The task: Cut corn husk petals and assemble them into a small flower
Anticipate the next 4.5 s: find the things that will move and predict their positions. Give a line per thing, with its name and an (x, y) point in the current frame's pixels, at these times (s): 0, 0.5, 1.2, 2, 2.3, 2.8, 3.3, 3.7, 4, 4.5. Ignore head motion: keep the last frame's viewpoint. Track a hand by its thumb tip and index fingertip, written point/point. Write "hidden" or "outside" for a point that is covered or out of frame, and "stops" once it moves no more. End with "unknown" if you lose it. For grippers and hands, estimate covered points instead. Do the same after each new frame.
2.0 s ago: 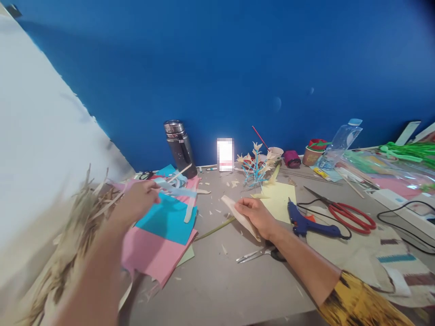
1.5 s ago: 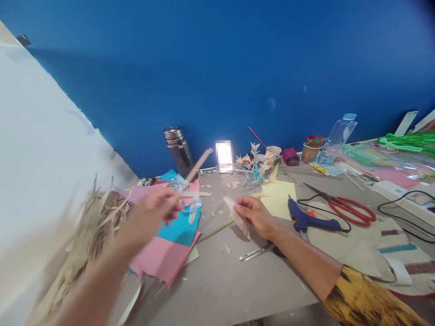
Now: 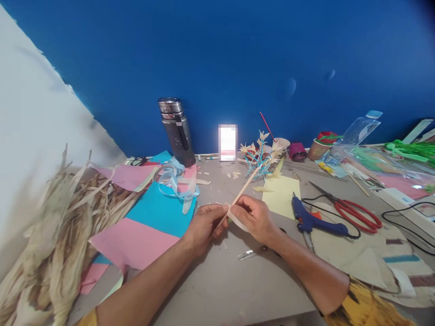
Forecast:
thin wooden stick: (238, 197) (242, 196) (244, 195) (240, 193) (237, 192) (238, 192) (242, 194) (242, 195) (237, 195) (200, 186)
left hand: (228, 205)/(226, 223) (231, 208)/(223, 222) (234, 209)/(225, 208) (231, 209)/(234, 207) (230, 208)/(229, 216) (232, 212)/(228, 216) (230, 208)/(229, 223) (234, 212)/(229, 220) (231, 209)/(226, 223) (213, 195)/(213, 193)
right hand: (232, 207)/(234, 213) (229, 212)/(231, 212) (235, 205)/(240, 214) (232, 206)/(235, 209) (232, 207)/(232, 207) (232, 207)/(233, 208) (232, 210)/(227, 207) (232, 210)/(232, 214) (230, 209)/(234, 210) (230, 217)/(247, 224)

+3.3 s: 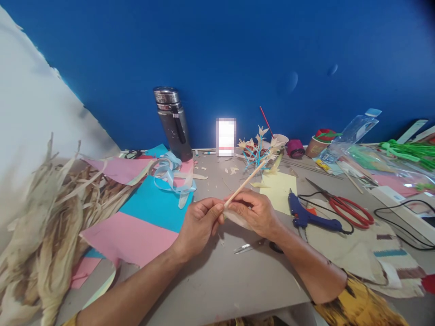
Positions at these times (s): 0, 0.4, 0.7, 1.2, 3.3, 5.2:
thin wooden stick: (239, 189) (239, 190) (234, 190) (196, 180) hidden hidden
pale corn husk piece: (237, 217) (239, 219) (237, 219) (236, 216) (233, 204) (227, 210)
long narrow corn husk strip: hidden hidden hidden (212, 205) (221, 269) (221, 269)
left hand: (226, 203)/(226, 218) (230, 207)/(226, 215) (228, 204)/(222, 218) (210, 190)/(209, 188) unknown
right hand: (228, 205)/(223, 202) (229, 205)/(228, 209) (226, 204)/(231, 205) (227, 213)/(244, 219) (234, 201)/(238, 209) (227, 210)/(237, 217)

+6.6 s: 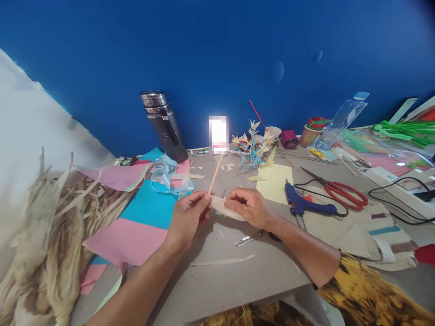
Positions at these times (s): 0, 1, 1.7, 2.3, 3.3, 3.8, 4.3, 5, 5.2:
thin wooden stick: (212, 185) (215, 190) (209, 195) (201, 200) (212, 199) (189, 198) (197, 200) (196, 193) (195, 198)
pale corn husk piece: (226, 208) (231, 213) (228, 209) (224, 208) (234, 223) (215, 206) (225, 215) (219, 223) (224, 223)
left hand: (214, 193)/(215, 195) (223, 203)/(214, 208) (210, 200)/(202, 201) (223, 203)/(212, 207) (232, 210)/(220, 218) (203, 190)/(194, 199) (213, 195)/(203, 201) (215, 198)/(208, 207) (210, 195)/(205, 206)
right hand: (225, 203)/(228, 208) (223, 205)/(228, 210) (226, 203)/(233, 206) (224, 206)/(229, 208) (226, 194)/(233, 208) (263, 235)/(265, 235) unknown

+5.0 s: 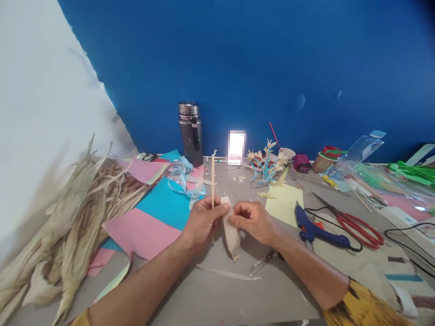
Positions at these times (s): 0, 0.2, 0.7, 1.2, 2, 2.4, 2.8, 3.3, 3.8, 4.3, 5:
thin wooden stick: (213, 197) (211, 201) (219, 200) (222, 203) (219, 205) (222, 204) (217, 200) (218, 204) (215, 198) (217, 203) (226, 204)
pale corn husk piece: (230, 230) (235, 232) (234, 239) (232, 243) (232, 243) (232, 229) (234, 227) (234, 217) (223, 207) (230, 215) (236, 227)
curved corn husk strip: hidden hidden hidden hidden hidden hidden hidden hidden (252, 197) (226, 194) (226, 194)
left hand: (232, 204)/(222, 212) (226, 201)/(218, 211) (236, 211)/(227, 219) (238, 213)/(228, 221) (233, 206)/(228, 218) (240, 216)/(229, 220) (237, 210)/(227, 215) (235, 209)/(226, 216) (224, 215)/(218, 218) (238, 215)/(225, 216) (243, 219)/(232, 221)
right hand: (227, 220)/(235, 223) (227, 223)/(234, 225) (235, 208)/(239, 218) (234, 207)/(241, 220) (235, 211)/(239, 222) (239, 203)/(241, 217) (236, 204)/(244, 215) (234, 209)/(241, 218) (250, 190)/(257, 200) (239, 202)/(240, 203) (237, 207)/(239, 212)

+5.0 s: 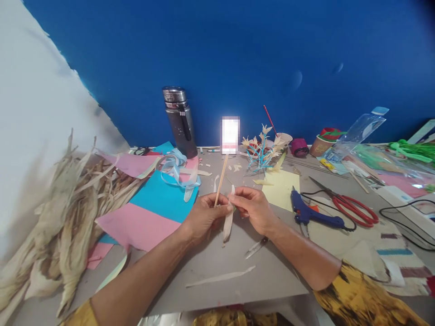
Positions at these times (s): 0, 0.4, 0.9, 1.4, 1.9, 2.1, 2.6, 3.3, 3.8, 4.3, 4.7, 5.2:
pale corn husk piece: (229, 216) (224, 220) (224, 219) (221, 221) (219, 222) (219, 222) (221, 223) (229, 213) (236, 196) (236, 203) (237, 196) (236, 202)
left hand: (236, 207)/(225, 209) (237, 208)/(225, 210) (237, 211)/(227, 211) (234, 212)/(225, 215) (231, 220)/(223, 219) (231, 220)/(223, 219) (234, 218)/(223, 219) (233, 221)/(219, 219) (232, 207)/(219, 210) (232, 212)/(223, 215) (229, 210)/(219, 212) (231, 211)/(220, 213)
right hand: (229, 196)/(233, 201) (234, 195)/(232, 198) (236, 190)/(238, 197) (228, 206)/(235, 207) (241, 199)/(246, 198) (248, 187)/(240, 192) (238, 208)/(239, 202) (240, 205)/(244, 201) (240, 202)/(231, 195) (240, 200)/(246, 197) (257, 188)/(238, 189) (250, 186)/(255, 186)

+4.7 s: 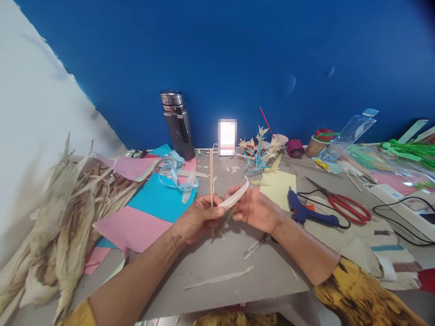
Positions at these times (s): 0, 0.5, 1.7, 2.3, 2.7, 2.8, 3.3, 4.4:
thin wooden stick: (212, 194) (215, 192) (214, 191) (207, 186) (200, 183) (201, 184) (212, 173) (212, 173)
pale corn husk piece: (235, 197) (234, 202) (231, 202) (240, 184) (239, 198) (238, 201) (236, 196) (235, 199)
short corn husk strip: hidden hidden hidden (205, 175) (194, 173) (196, 173) (203, 173) (203, 173)
left hand: (227, 210)/(218, 213) (229, 211)/(219, 214) (225, 206)/(216, 212) (218, 188)/(219, 191) (205, 188)/(200, 178) (202, 190)/(198, 179) (243, 198)/(233, 201) (234, 204)/(230, 203)
right hand: (254, 188)/(235, 189) (247, 186)/(253, 186) (237, 191)/(242, 196) (251, 176)/(255, 183) (241, 188)/(246, 190) (239, 192)/(244, 192) (238, 191)/(241, 194) (286, 235)/(275, 237)

